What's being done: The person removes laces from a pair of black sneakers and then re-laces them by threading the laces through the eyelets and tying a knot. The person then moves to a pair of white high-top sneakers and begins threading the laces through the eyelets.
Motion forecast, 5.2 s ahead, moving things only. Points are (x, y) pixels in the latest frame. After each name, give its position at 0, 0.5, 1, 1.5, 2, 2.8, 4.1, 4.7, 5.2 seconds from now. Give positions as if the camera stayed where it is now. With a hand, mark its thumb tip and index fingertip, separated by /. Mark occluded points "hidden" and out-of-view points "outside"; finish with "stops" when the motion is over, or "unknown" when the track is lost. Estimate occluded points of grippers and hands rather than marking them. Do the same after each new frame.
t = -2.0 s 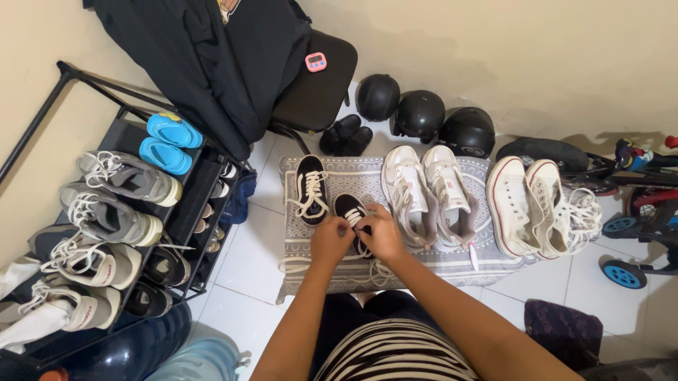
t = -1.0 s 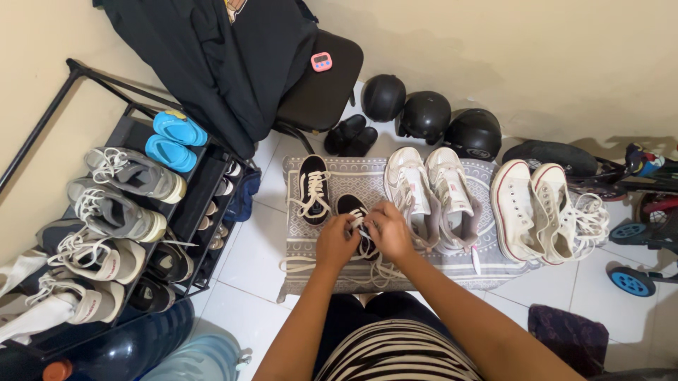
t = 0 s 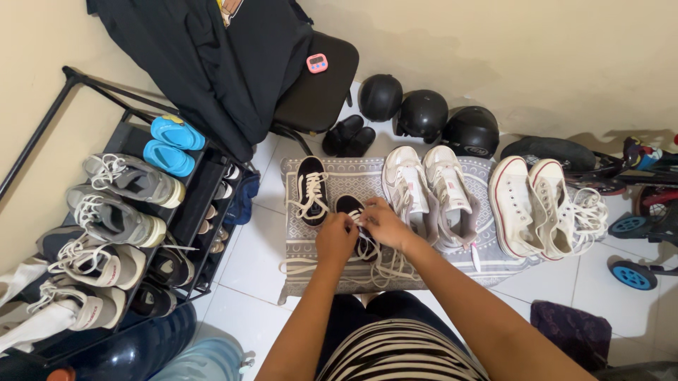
black low-top sneaker: (356, 222) (354, 222) (356, 222) (355, 226) (356, 225) (360, 228) (374, 187) (362, 176) (364, 174)
white shoelace of black sneaker: (357, 219) (354, 220) (356, 220) (356, 224) (356, 223) (360, 227) (375, 190) (364, 174) (368, 175)
left hand: (355, 227)/(349, 225) (350, 225)/(353, 228) (349, 226)/(352, 226) (350, 228)/(354, 231) (352, 229)/(350, 228) (371, 251)/(346, 229) (364, 217)/(351, 179) (370, 211)/(338, 170) (377, 210)/(338, 169)
right hand: (365, 224)/(363, 221) (360, 233)/(358, 227) (359, 234)/(357, 226) (363, 239)/(358, 230) (367, 243)/(362, 236) (374, 247)/(378, 227) (388, 215)/(393, 185) (398, 208)/(391, 200) (378, 196)/(377, 203)

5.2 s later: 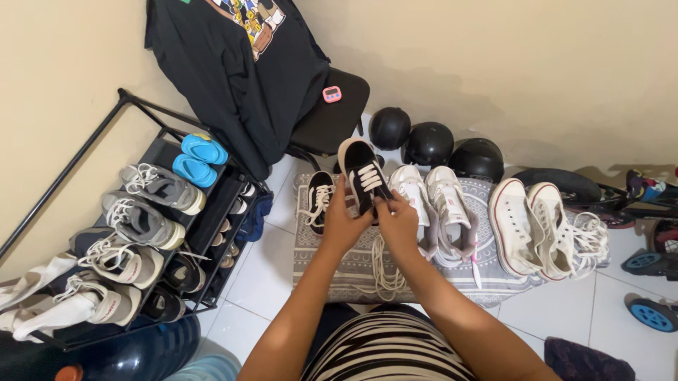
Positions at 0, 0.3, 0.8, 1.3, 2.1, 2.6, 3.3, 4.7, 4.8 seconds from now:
black low-top sneaker: (366, 178) (356, 183) (355, 174) (366, 163) (338, 156) (352, 169) (363, 199) (363, 210) (365, 211)
white shoelace of black sneaker: (370, 179) (363, 186) (364, 180) (375, 181) (351, 177) (360, 182) (365, 200) (363, 215) (361, 218)
left hand: (376, 209)/(342, 172) (365, 213)/(336, 176) (364, 206)/(333, 167) (365, 201)/(340, 152) (350, 187)/(316, 154) (356, 202)/(331, 165) (362, 234)/(350, 220) (349, 240)/(346, 230) (349, 238)/(350, 240)
right hand: (378, 198)/(377, 206) (380, 205)/(373, 210) (382, 199)/(377, 205) (385, 200)/(379, 201) (369, 218)/(372, 216) (390, 202)/(388, 210) (376, 215)/(380, 200) (368, 218)/(367, 202) (375, 222)/(373, 205)

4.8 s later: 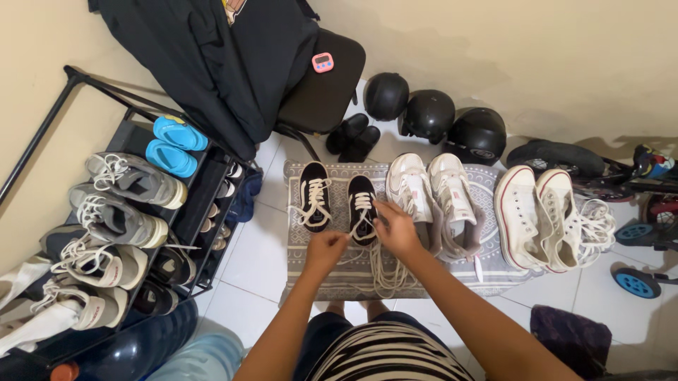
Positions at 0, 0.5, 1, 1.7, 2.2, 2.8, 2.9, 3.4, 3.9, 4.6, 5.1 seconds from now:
white shoelace of black sneaker: (361, 215) (372, 218) (371, 223) (384, 215) (374, 220) (372, 222) (372, 222) (363, 209) (359, 210) (360, 213) (360, 216)
left hand: (348, 237)/(349, 239) (370, 242)/(369, 238) (373, 237)/(368, 227) (350, 238)/(358, 237) (374, 244)/(373, 244) (371, 242)/(365, 244) (370, 238)/(367, 240) (360, 218)/(355, 212) (348, 220)/(349, 214) (337, 210)/(341, 211) (331, 255)/(337, 260)
right hand: (377, 220)/(374, 201) (370, 215)/(369, 210) (377, 225)/(372, 214) (425, 197)/(423, 188) (392, 220)/(385, 201) (377, 241)/(372, 240) (377, 239)/(374, 236) (369, 211)/(368, 215) (360, 214)/(362, 214) (364, 221)/(364, 216) (365, 221)/(364, 217)

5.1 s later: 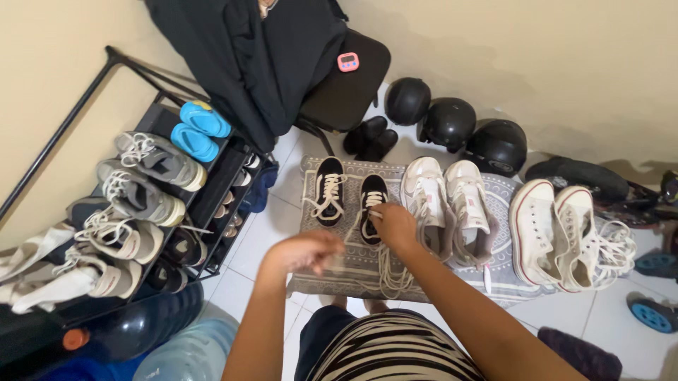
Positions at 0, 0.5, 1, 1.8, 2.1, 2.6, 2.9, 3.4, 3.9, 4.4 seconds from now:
black low-top sneaker: (373, 207) (371, 208) (367, 208) (365, 211) (364, 209) (362, 210) (365, 212) (364, 212) (370, 219) (370, 231)
white shoelace of black sneaker: (370, 212) (374, 205) (371, 207) (354, 226) (359, 214) (360, 212) (361, 214) (362, 212) (372, 206) (397, 185)
left hand: (338, 247)/(343, 253) (364, 213)/(364, 207) (353, 217)/(357, 221) (309, 270)/(306, 272) (345, 230)/(346, 224) (354, 222)/(352, 226) (349, 222)/(351, 228) (355, 219)/(350, 230) (380, 197)/(377, 201) (399, 193)/(397, 169)
right hand: (373, 218)/(373, 214) (391, 201)/(389, 194) (385, 202)/(384, 202) (372, 219)/(376, 212) (372, 221)/(375, 211) (375, 219)/(381, 218) (375, 221)/(381, 220) (376, 232)/(369, 223) (366, 218)/(367, 211) (364, 215)/(370, 215)

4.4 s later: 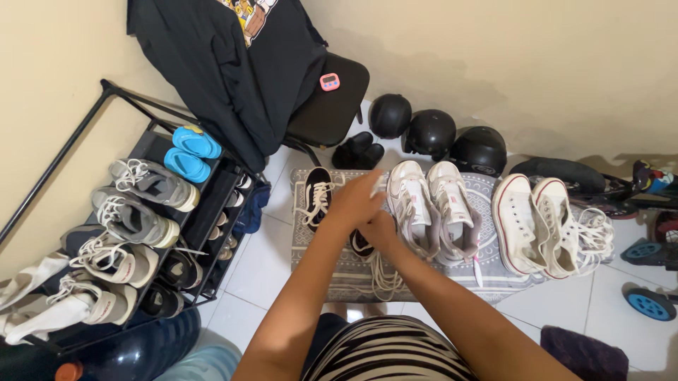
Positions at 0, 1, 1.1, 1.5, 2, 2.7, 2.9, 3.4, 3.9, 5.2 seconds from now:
black low-top sneaker: (360, 235) (364, 231) (364, 231) (364, 231) (364, 231) (364, 231) (364, 231) (361, 221) (360, 219) (353, 225)
white shoelace of black sneaker: (379, 186) (377, 205) (387, 205) (387, 208) (383, 209) (372, 213) (373, 213) (364, 218) (364, 219) (372, 221)
left hand: (382, 193)/(378, 172) (340, 229)/(337, 221) (366, 220)/(365, 199) (372, 215)/(374, 220) (377, 209)/(374, 212) (370, 205)/(363, 209) (369, 211)/(366, 209) (365, 229)/(363, 230) (367, 232)/(365, 229) (350, 238)/(349, 236)
right hand: (354, 220)/(360, 220) (411, 185)/(407, 189) (402, 191)/(397, 196) (408, 201)/(402, 203) (398, 201)/(392, 206) (378, 217)/(378, 211) (380, 217)/(382, 215) (375, 221)/(376, 217) (373, 220)/(375, 217) (393, 210)/(390, 213)

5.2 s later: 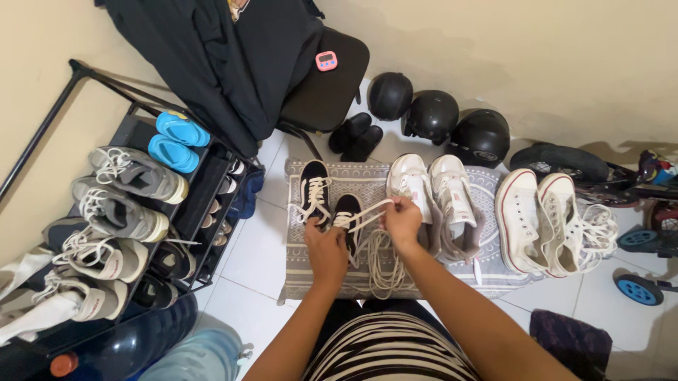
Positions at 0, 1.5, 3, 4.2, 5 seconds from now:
black low-top sneaker: (345, 221) (361, 222) (361, 222) (355, 214) (354, 210)
left hand: (342, 235)/(341, 233) (320, 250)/(314, 246) (348, 245)/(346, 247) (352, 234)/(347, 236) (367, 248)/(363, 247)
right hand: (387, 203)/(383, 206) (388, 200)/(391, 201) (367, 225)/(371, 227) (373, 217)/(375, 217) (359, 230)/(362, 233)

